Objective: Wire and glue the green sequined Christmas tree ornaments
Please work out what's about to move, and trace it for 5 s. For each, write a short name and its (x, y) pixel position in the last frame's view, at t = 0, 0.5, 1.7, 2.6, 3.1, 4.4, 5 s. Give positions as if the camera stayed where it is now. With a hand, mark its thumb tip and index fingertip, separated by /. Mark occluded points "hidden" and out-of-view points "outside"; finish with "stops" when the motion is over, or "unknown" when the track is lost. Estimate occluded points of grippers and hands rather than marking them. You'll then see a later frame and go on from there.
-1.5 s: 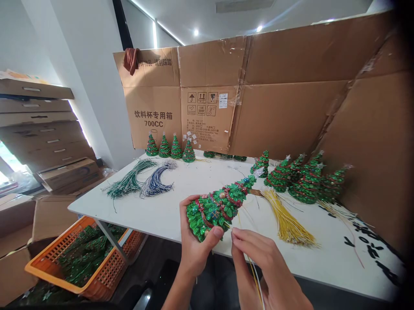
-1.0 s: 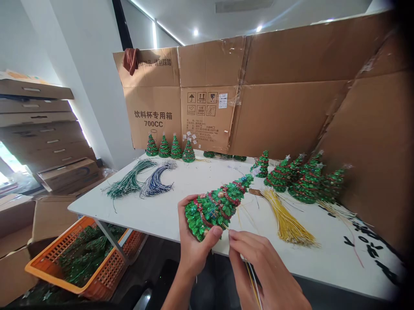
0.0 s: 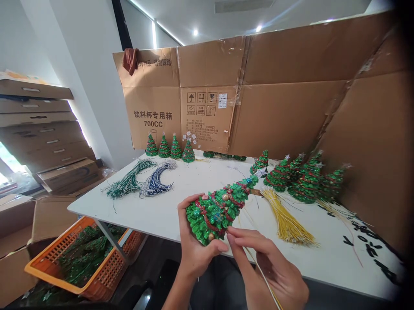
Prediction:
green sequined Christmas tree ornament: (217, 211) (217, 211) (216, 209) (236, 211) (246, 214) (239, 214) (235, 214)
thin yellow and white wire: (262, 272) (264, 272) (239, 270) (267, 266) (297, 279) (317, 255) (315, 251)
left hand: (224, 248)/(197, 198) (227, 248)/(200, 198) (225, 234)/(199, 198) (212, 225)/(208, 194) (232, 240)/(249, 233) (231, 233)/(246, 241) (228, 227)/(229, 238)
right hand: (232, 237)/(236, 243) (233, 231)/(236, 235) (219, 233)/(243, 214) (248, 216)/(252, 199) (266, 217)/(252, 201) (263, 221)/(256, 201) (257, 222)/(253, 201)

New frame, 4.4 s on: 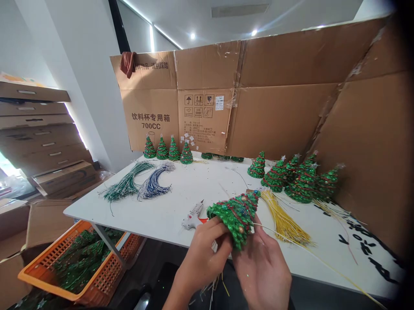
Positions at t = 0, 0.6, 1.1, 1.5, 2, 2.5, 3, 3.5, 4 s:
green sequined Christmas tree ornament: (235, 215) (232, 215) (234, 215) (236, 216) (235, 217) (241, 218) (250, 220) (243, 218) (233, 219)
thin yellow and white wire: (310, 253) (309, 250) (310, 253) (300, 259) (299, 255) (225, 216) (219, 217) hidden hidden
left hand: (229, 234)/(243, 242) (225, 228)/(227, 239) (226, 227)/(230, 231) (222, 223)/(226, 234) (218, 221)/(226, 230) (213, 216)/(217, 220) (197, 210)/(201, 213) (224, 225)/(236, 224) (219, 228)/(231, 229)
right hand: (259, 222)/(253, 201) (254, 222)/(250, 202) (248, 221)/(253, 202) (244, 220)/(250, 205) (250, 216)/(245, 203) (276, 219)/(252, 206) (294, 226)/(263, 209) (266, 223)/(251, 210) (253, 225)/(246, 209)

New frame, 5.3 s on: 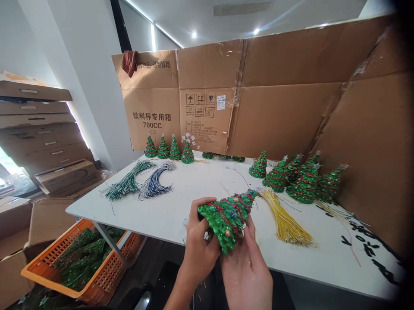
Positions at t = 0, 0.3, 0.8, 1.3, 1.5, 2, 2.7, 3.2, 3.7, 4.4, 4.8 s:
right hand: (251, 225)/(246, 209) (248, 221)/(245, 206) (248, 221)/(247, 207) (248, 221)/(246, 207) (247, 221)/(247, 206) (244, 218)/(245, 205) (247, 218)/(244, 205) (244, 218)/(245, 205) stops

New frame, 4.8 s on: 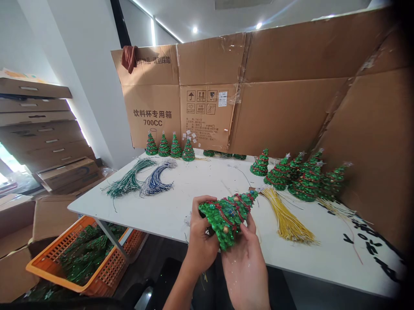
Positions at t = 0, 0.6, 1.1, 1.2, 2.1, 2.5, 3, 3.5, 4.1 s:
green sequined Christmas tree ornament: (228, 215) (227, 215) (229, 217) (230, 217) (192, 195) (174, 194) (176, 194) (181, 196) (180, 196)
white hot glue gun with red trigger: hidden hidden hidden hidden (206, 226) (202, 211) (230, 209) (223, 216) (222, 215)
left hand: (224, 221)/(231, 222) (222, 222)/(229, 223) (228, 225)/(230, 223) (224, 224)/(230, 221) (169, 198)/(182, 192) (176, 201)/(168, 193) (187, 208)/(177, 201) (190, 210)/(180, 201) (190, 210)/(182, 205)
right hand: (244, 217)/(244, 203) (241, 218)/(243, 204) (244, 221)/(245, 204) (245, 221)/(245, 205) (221, 216)/(218, 209) (205, 217)/(207, 209) (226, 216)/(215, 214) (218, 221)/(210, 224) (218, 220)/(210, 223)

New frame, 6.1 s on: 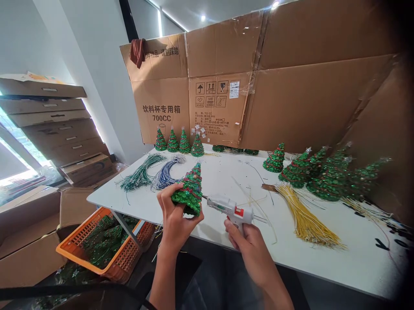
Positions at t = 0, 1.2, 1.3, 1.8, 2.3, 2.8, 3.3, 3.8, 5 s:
green sequined Christmas tree ornament: (190, 191) (189, 190) (189, 190) (182, 188) (196, 194) (209, 199) (228, 209) (231, 208) (247, 220)
white hot glue gun with red trigger: hidden (234, 211) (234, 211) (241, 205) (218, 219) (222, 229) hidden hidden hidden
left hand: (197, 203)/(193, 203) (197, 203)/(194, 201) (197, 203)/(194, 201) (194, 197)/(186, 197) (207, 209)/(195, 197) (219, 219)/(205, 198) (238, 234)/(222, 205) (240, 234)/(229, 215) (240, 226)/(242, 229)

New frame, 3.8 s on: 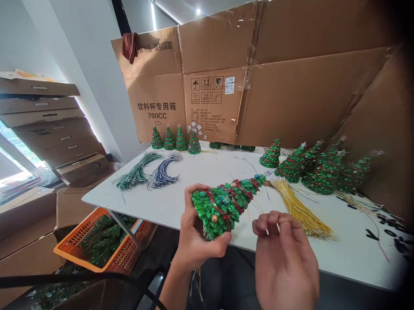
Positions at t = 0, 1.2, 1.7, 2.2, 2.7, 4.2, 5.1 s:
green sequined Christmas tree ornament: (224, 204) (240, 215) (235, 216) (233, 215) stops
left hand: (232, 229)/(222, 211) (232, 221)/(234, 224) (231, 219)/(234, 222) (232, 218)/(233, 218) (233, 217)/(228, 229) (234, 222)/(234, 224) (230, 216)/(234, 225)
right hand: (283, 218)/(273, 223) (266, 211)/(244, 195) (260, 210)/(244, 196) (257, 209)/(241, 195) (256, 211)/(240, 196) stops

